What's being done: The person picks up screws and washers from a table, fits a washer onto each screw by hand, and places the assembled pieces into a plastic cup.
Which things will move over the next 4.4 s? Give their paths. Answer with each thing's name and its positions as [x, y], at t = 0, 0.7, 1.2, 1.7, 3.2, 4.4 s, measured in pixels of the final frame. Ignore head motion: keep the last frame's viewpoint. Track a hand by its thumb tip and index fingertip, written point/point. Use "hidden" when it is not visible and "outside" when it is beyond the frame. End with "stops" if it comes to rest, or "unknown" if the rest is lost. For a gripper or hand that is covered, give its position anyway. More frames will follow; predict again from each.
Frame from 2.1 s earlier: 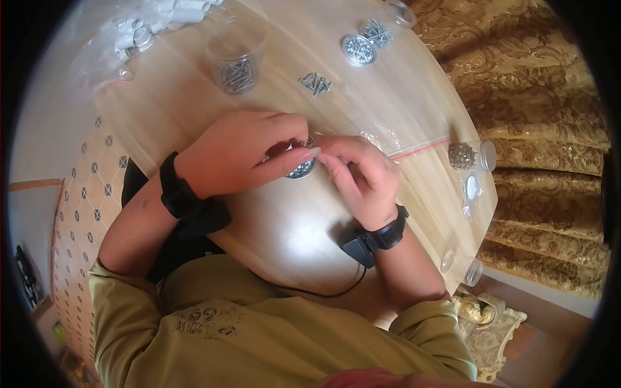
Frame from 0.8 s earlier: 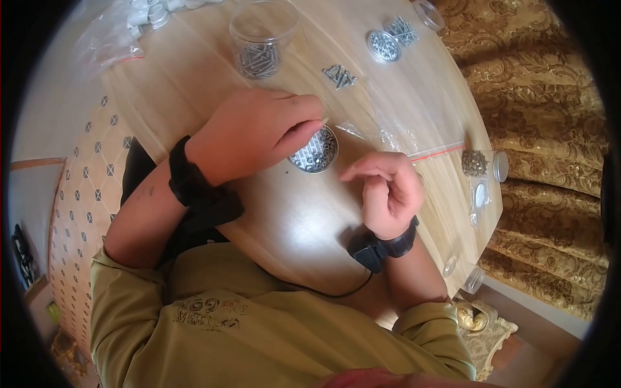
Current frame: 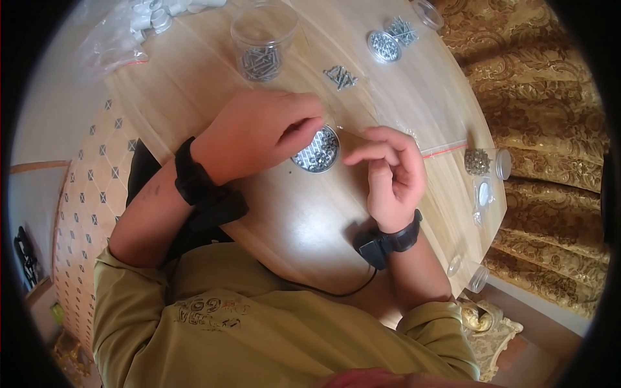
left hand: [312, 122]/[304, 123] [344, 95]/[356, 72] [328, 88]/[330, 80] [359, 137]/[360, 113] [315, 122]/[306, 118] [320, 116]/[312, 113]
right hand: [378, 160]/[371, 129] [376, 145]/[368, 124] [374, 146]/[367, 125] [353, 141]/[356, 128] [337, 173]/[340, 170] [344, 157]/[344, 155]

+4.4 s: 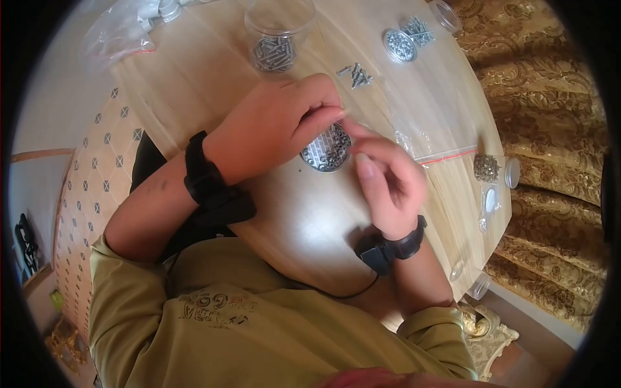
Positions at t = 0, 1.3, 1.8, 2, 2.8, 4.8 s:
small silver screw: [344, 70] [344, 70] [344, 70] [344, 70] [348, 84] hidden
left hand: [334, 114]/[326, 110] [333, 115]/[328, 111] outside [302, 33]/[311, 14] [338, 86]/[334, 79] [323, 126]/[316, 125]
right hand: [357, 158]/[357, 156] [354, 169]/[349, 161] [357, 161]/[353, 155] [363, 157]/[357, 152] [365, 147]/[364, 144] [377, 174]/[359, 138]

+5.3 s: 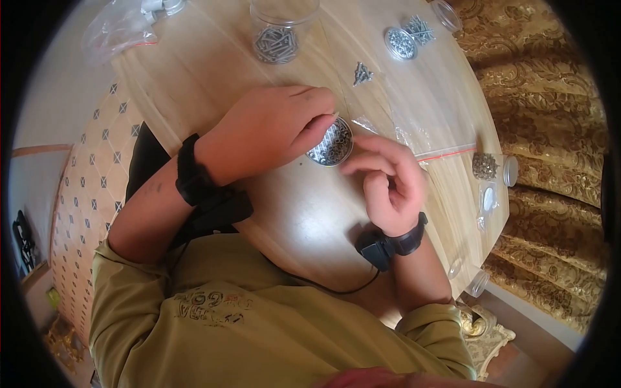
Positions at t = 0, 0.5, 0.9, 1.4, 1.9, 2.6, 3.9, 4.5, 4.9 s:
small silver screw: hidden hidden hidden hidden [361, 77] [380, 94] hidden hidden hidden
right hand: [368, 166]/[359, 119] [378, 167]/[368, 129] [377, 156]/[373, 114] [376, 149]/[367, 121] [378, 146]/[367, 123] [388, 138]/[395, 108] [357, 150]/[369, 116] [362, 156]/[368, 121] [363, 158]/[368, 123]

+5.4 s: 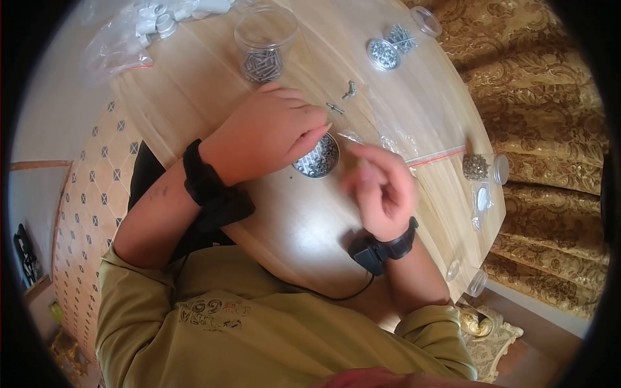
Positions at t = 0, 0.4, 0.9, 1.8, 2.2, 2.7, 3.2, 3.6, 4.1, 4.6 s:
small silver screw: [335, 108] [335, 108] [335, 108] [352, 109] [357, 124] [356, 141] hidden hidden hidden hidden
left hand: [316, 131]/[310, 129] [314, 106]/[306, 105] [317, 81]/[322, 48] [339, 111]/[358, 97] [344, 120]/[350, 116] [352, 139]/[348, 132] [326, 144]/[315, 143] [328, 138]/[318, 135] [324, 135]/[313, 133] [322, 131]/[306, 134]
right hand: [356, 173]/[355, 145] [352, 158]/[358, 125] [354, 152]/[351, 133] [361, 149]/[357, 131] [362, 149]/[358, 131] [350, 151]/[356, 142] [356, 164]/[361, 143] [370, 168]/[364, 145] [371, 164]/[368, 135] [372, 170]/[365, 139]

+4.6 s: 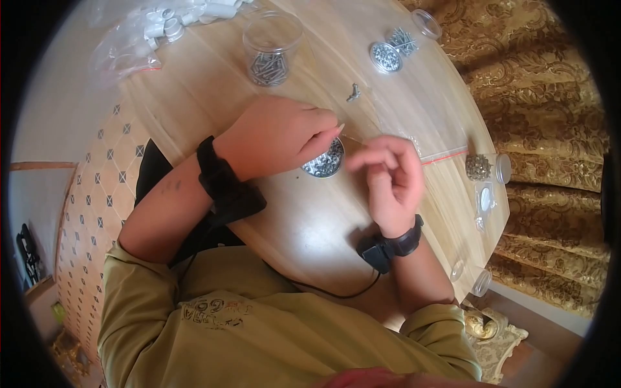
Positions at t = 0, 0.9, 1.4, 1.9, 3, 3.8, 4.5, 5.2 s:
small silver screw: [351, 97] [351, 97] [356, 95] [356, 101] [387, 133] [387, 140] [367, 134] [365, 133]
left hand: [327, 132]/[312, 135] [284, 18]/[268, 22] [356, 97]/[352, 81] [352, 105]/[351, 93] [373, 133]/[384, 125] [379, 139]/[377, 134] [363, 126]/[360, 119] [368, 125]/[359, 124]
right hand: [375, 170]/[368, 139] [370, 160]/[361, 133] [372, 157]/[364, 135] [375, 151]/[374, 126] [370, 145]/[385, 128] [374, 142]/[396, 142] [365, 144]/[373, 137] [365, 146]/[370, 140]

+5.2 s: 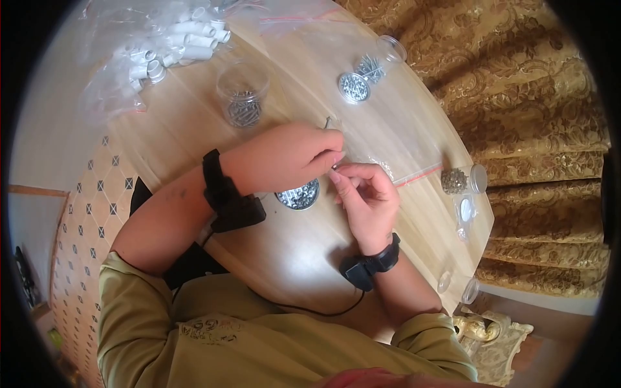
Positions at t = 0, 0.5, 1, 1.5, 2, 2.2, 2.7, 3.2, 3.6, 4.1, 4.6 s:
small silver screw: [335, 166] [326, 169] [316, 156] hidden hidden hidden hidden hidden hidden hidden hidden
small silver screw: [327, 122] [327, 122] [327, 122] [327, 122] [327, 122] [327, 122] [327, 122] [327, 122] [327, 126] [328, 131] [339, 150]
small silver washer: [335, 168] [330, 169] [317, 157] hidden hidden hidden hidden hidden hidden hidden hidden
left hand: [336, 159]/[328, 158] [323, 166]/[309, 163] [309, 152]/[298, 151] [307, 162]/[298, 161] [302, 166]/[291, 164] [302, 167]/[289, 163] [300, 167]/[288, 164] [223, 68]/[221, 64] [320, 129]/[325, 111] [318, 132]/[317, 125] [331, 154]/[332, 143]
right hand: [335, 178]/[339, 172] [330, 181]/[337, 169] [335, 185]/[348, 150] [341, 191]/[345, 163] [336, 184]/[335, 159] [338, 182]/[338, 156] [337, 183]/[336, 158] [338, 173]/[334, 157] [343, 171]/[337, 158] [339, 177]/[334, 162] [348, 167]/[352, 149]

